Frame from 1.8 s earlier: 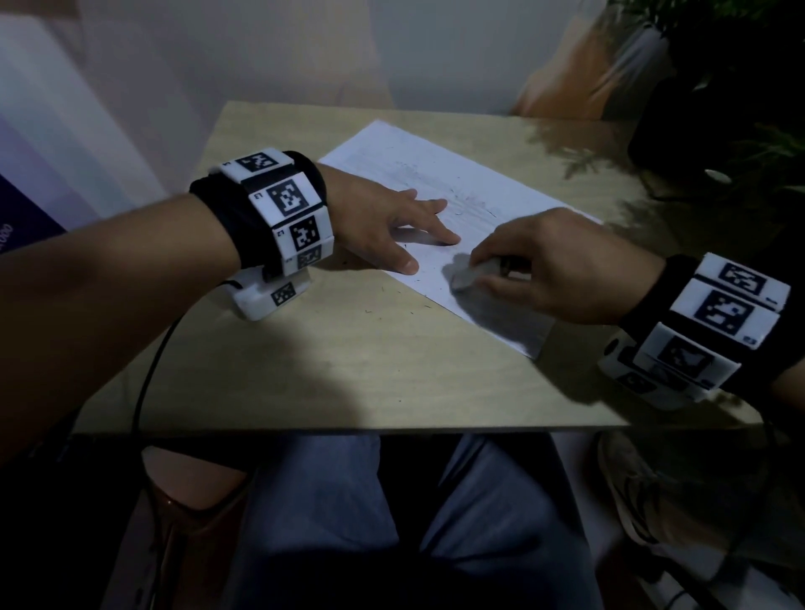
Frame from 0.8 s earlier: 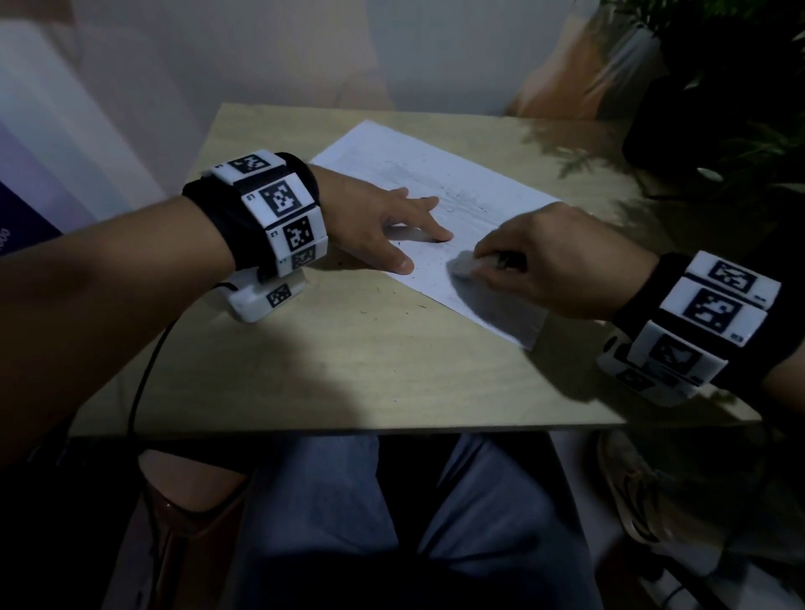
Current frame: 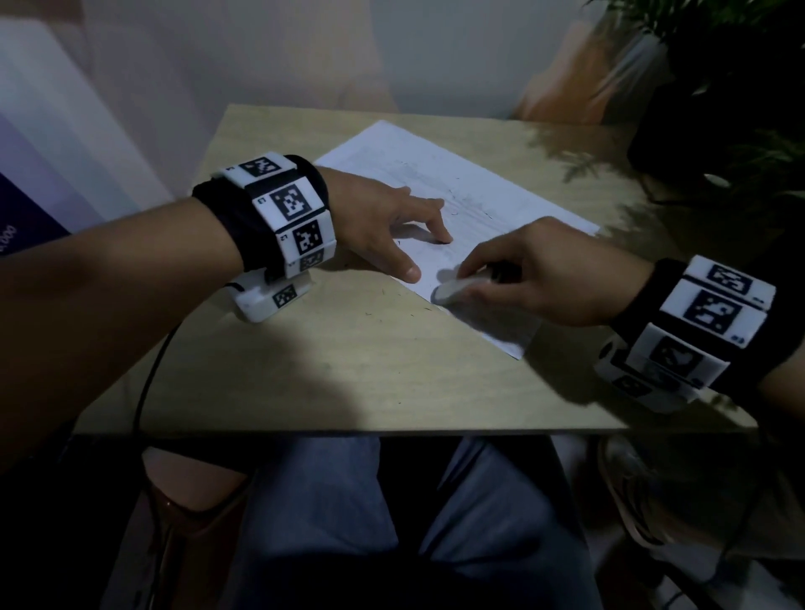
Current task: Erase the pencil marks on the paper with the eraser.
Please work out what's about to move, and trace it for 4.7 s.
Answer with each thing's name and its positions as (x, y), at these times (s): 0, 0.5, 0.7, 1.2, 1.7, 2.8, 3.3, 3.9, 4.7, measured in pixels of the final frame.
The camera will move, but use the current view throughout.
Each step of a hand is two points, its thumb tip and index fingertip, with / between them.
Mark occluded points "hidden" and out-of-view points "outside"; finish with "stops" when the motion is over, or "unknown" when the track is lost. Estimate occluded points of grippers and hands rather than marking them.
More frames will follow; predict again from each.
white eraser with dark sleeve: (463, 287) (483, 262) (470, 288) (483, 266) (468, 298) (488, 274) (482, 277) (472, 287) (488, 266)
right hand: (457, 283)/(459, 279) (461, 268)/(488, 263) (458, 292)/(479, 287) (463, 272)/(483, 264) (468, 300)/(474, 292) (471, 289)/(479, 277) (470, 293)/(470, 280) (458, 301)/(471, 287) (469, 278)/(482, 265)

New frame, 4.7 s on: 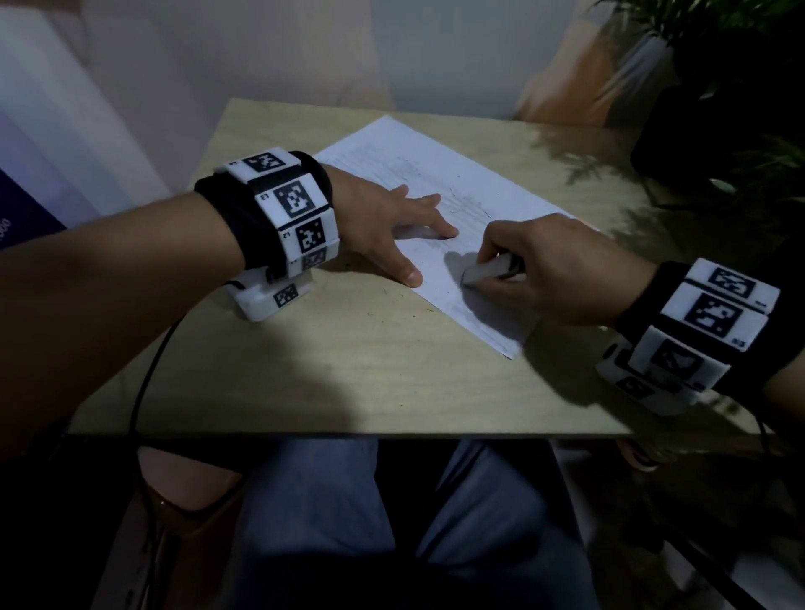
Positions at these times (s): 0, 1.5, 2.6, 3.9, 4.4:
white eraser with dark sleeve: (492, 268) (475, 288) (488, 279) (460, 278) (469, 271)
left hand: (419, 281)/(453, 227) (414, 264)/(451, 227) (420, 278)/(452, 229) stops
right hand: (472, 280)/(485, 266) (456, 291)/(453, 296) (470, 282)/(466, 276) (451, 286)/(453, 272) (452, 281)/(470, 270)

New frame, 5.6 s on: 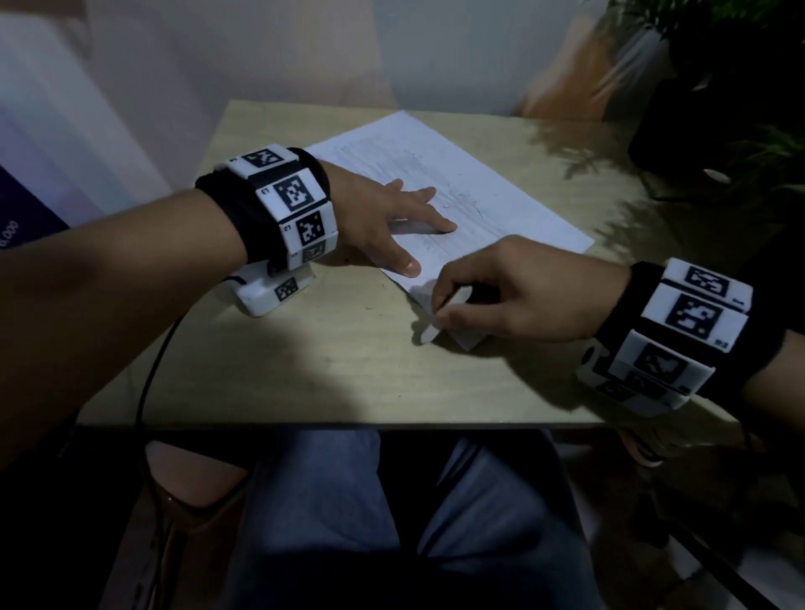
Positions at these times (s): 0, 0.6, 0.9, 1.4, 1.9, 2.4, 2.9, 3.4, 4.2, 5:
white eraser with dark sleeve: (447, 313) (442, 285) (447, 267) (466, 293) (472, 265) (457, 290) (457, 269) (454, 279) (470, 288) (443, 284)
left hand: (418, 272)/(451, 221) (418, 286)/(452, 223) (418, 285)/(452, 224) (417, 283)/(451, 223) (418, 283)/(453, 222) (418, 283)/(453, 224) (423, 286)/(452, 223) (419, 284)/(450, 221) (421, 285)/(451, 221) (426, 287)/(453, 225)
right hand: (436, 307)/(442, 308) (423, 287)/(419, 287) (446, 269)/(434, 268) (461, 290)/(445, 282) (455, 269)/(457, 268) (443, 290)/(435, 285) (452, 269)/(443, 259) (438, 283)/(433, 280) (458, 287)/(445, 298) (427, 282)/(433, 292)

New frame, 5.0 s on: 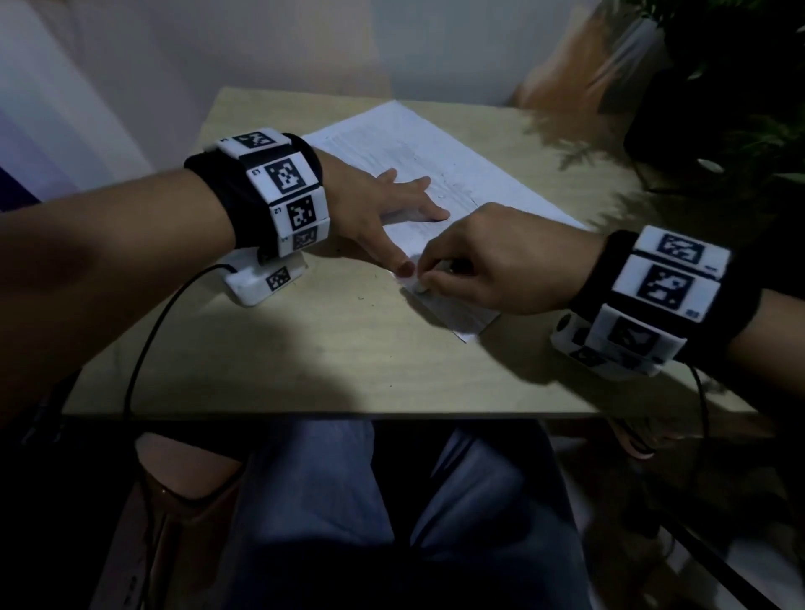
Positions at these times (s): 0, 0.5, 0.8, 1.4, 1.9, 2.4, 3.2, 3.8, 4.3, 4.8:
white eraser with dark sleeve: (435, 274) (442, 277) (488, 320) (463, 270) (459, 276) (481, 276) (455, 312) (478, 265) (478, 262) (489, 241)
white paper sheet with pencil marks: (431, 211) (431, 212) (430, 212) (420, 209) (413, 206) (412, 205) (414, 207) (399, 193) (374, 181) (378, 181)
left hand: (418, 277)/(447, 216) (413, 274)/(446, 213) (411, 271)/(445, 211) (419, 267)/(454, 219) (416, 304)/(455, 223) (421, 293)/(449, 213) (417, 281)/(447, 215) (427, 289)/(454, 221) (427, 290)/(463, 230) (437, 274)/(463, 230)
right hand: (418, 271)/(425, 282) (430, 272)/(432, 281) (473, 317)/(464, 328) (473, 273)/(445, 234) (442, 296)/(456, 263) (461, 287)/(468, 263) (436, 319)/(440, 314) (468, 272)/(468, 256) (459, 273)/(472, 261) (470, 247)/(478, 240)

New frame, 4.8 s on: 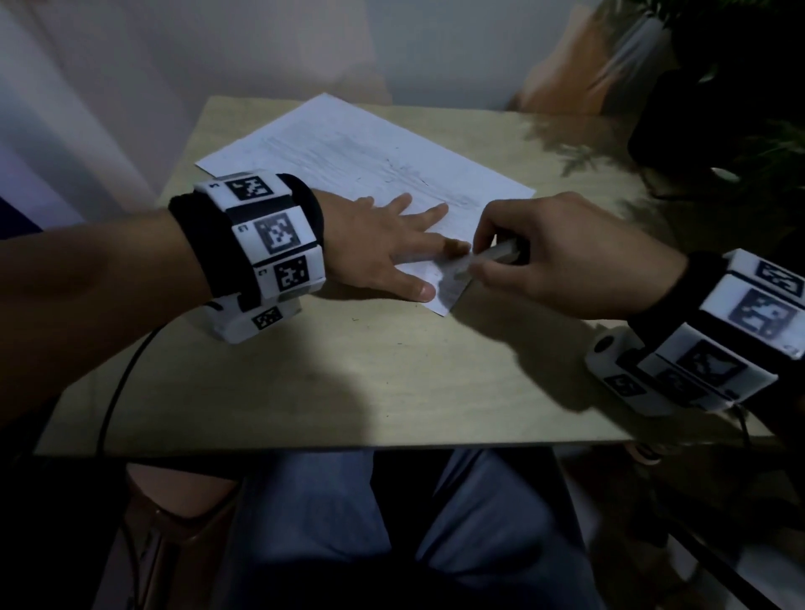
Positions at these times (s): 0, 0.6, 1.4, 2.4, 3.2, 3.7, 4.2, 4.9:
white eraser with dark sleeve: (491, 258) (488, 270) (478, 289) (487, 251) (458, 286) (473, 268) (469, 269) (458, 280)
left hand: (436, 291)/(462, 243) (436, 293)/(464, 238) (435, 295)/(467, 240) (431, 298)/(463, 235) (429, 303)/(469, 237) stops
right hand: (471, 265)/(479, 257) (465, 274)/(489, 266) (458, 293)/(478, 287) (466, 256)/(486, 248) (442, 290)/(463, 290) (452, 277)/(472, 268) (454, 269)/(477, 264) (442, 283)/(466, 275)

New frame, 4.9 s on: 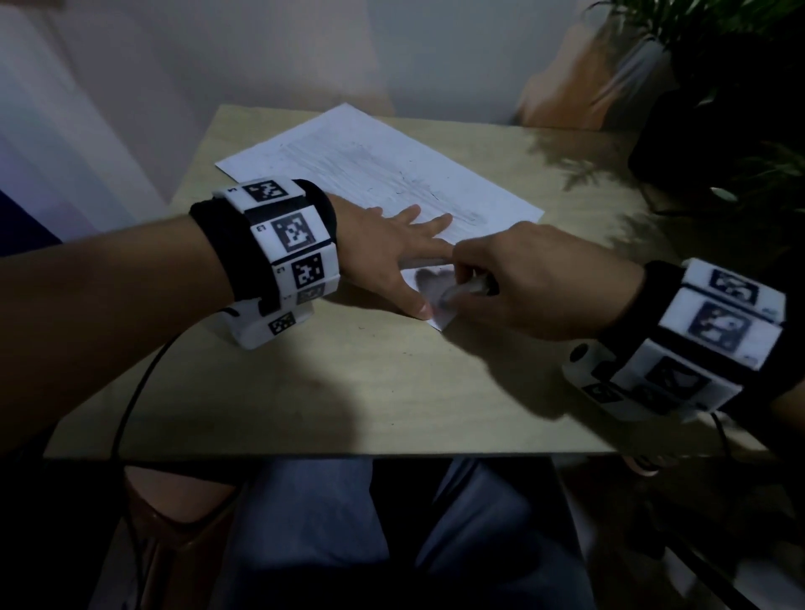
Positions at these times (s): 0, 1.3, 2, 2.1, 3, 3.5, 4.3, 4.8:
white eraser with dark sleeve: (465, 291) (502, 264) (489, 264) (495, 261) (480, 285) (502, 261) (497, 257) (501, 265)
right hand: (450, 293)/(473, 286) (478, 266)/(501, 254) (473, 264)/(499, 259) (474, 262)/(508, 256) (468, 286)/(486, 276) (484, 259)/(516, 256) (480, 262)/(502, 248) (484, 265)/(510, 256)

